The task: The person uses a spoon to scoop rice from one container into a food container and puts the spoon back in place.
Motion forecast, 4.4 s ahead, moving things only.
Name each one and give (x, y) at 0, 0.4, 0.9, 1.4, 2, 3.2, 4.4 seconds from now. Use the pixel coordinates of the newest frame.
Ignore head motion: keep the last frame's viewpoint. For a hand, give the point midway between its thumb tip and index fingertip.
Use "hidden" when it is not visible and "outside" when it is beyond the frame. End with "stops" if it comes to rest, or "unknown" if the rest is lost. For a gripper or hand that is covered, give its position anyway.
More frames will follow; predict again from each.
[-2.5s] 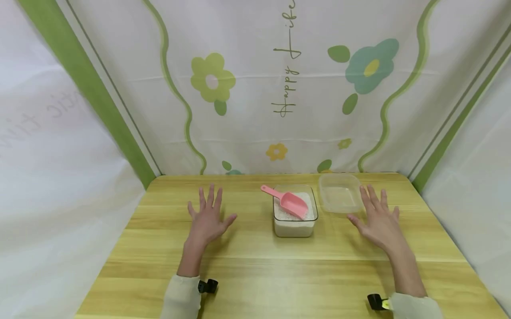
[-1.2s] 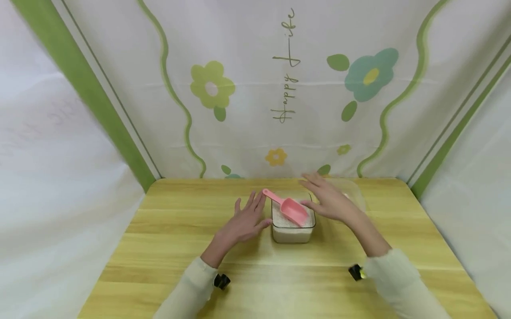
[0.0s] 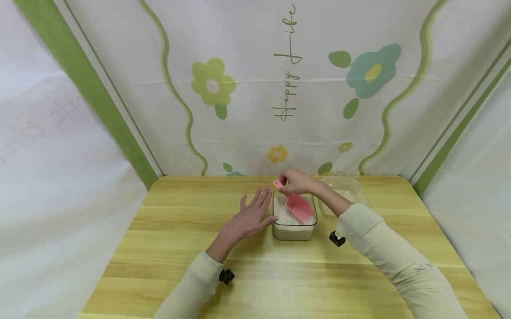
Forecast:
pink plastic scoop: (296, 205) (299, 204) (299, 205) (299, 205) (298, 205) (308, 194) (300, 196)
right hand: (281, 191) (289, 187) (293, 183) (296, 178) (286, 184) (315, 185) (303, 181)

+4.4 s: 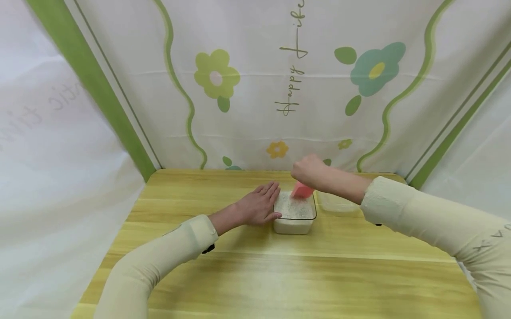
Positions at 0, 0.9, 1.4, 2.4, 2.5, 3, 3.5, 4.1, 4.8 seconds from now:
pink plastic scoop: (303, 191) (304, 194) (303, 198) (310, 195) (312, 195) (322, 188) (347, 181) (368, 179) (359, 180)
right hand: (306, 176) (317, 184) (323, 197) (332, 201) (334, 201) (345, 195) (370, 189) (392, 190) (385, 188)

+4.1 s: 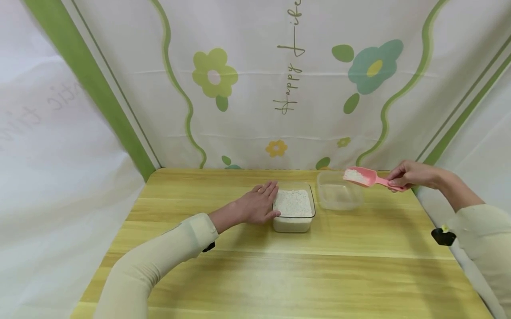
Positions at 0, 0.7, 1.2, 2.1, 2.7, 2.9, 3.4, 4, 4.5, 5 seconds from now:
pink plastic scoop: (366, 177) (358, 179) (360, 179) (361, 179) (362, 180) (362, 181) (365, 182) (360, 183) (356, 182) (341, 178)
right hand: (391, 187) (383, 186) (385, 185) (385, 185) (387, 185) (390, 187) (393, 186) (387, 179) (381, 185) (365, 182)

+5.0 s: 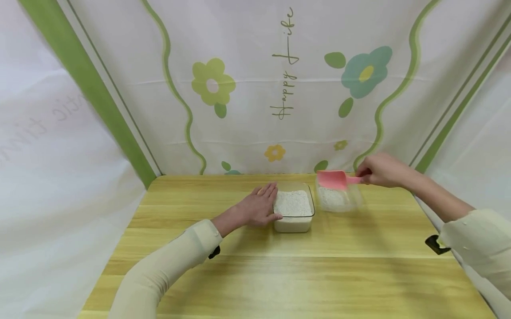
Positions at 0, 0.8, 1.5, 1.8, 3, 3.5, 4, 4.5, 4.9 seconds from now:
pink plastic scoop: (337, 180) (306, 183) (299, 192) (299, 194) (305, 190) (308, 187) (317, 184) (333, 184) (346, 184)
right hand: (361, 183) (320, 177) (306, 184) (309, 185) (324, 192) (330, 190) (338, 188) (354, 189) (369, 191)

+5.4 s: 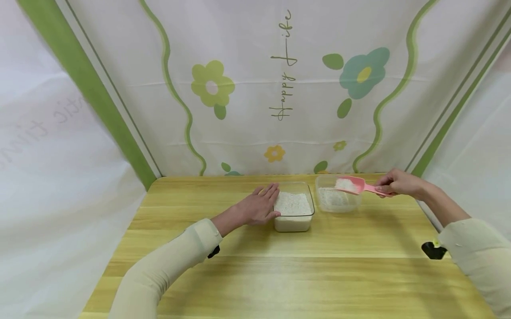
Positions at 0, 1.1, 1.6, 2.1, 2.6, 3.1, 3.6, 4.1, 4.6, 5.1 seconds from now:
pink plastic scoop: (356, 185) (359, 189) (359, 189) (355, 189) (355, 187) (354, 189) (354, 191) (353, 182) (345, 172) (325, 183)
right hand: (379, 193) (381, 197) (380, 196) (376, 195) (375, 191) (373, 193) (376, 192) (374, 187) (363, 183) (345, 189)

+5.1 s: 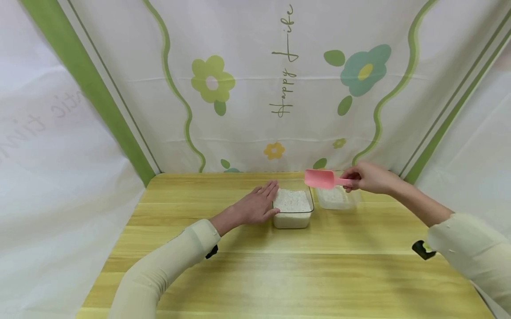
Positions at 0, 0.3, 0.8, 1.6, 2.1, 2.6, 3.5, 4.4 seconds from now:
pink plastic scoop: (325, 180) (316, 183) (305, 185) (296, 191) (300, 197) (302, 200) (305, 193) (322, 186)
right hand: (345, 187) (338, 186) (326, 183) (308, 185) (314, 196) (322, 204) (326, 199) (341, 195)

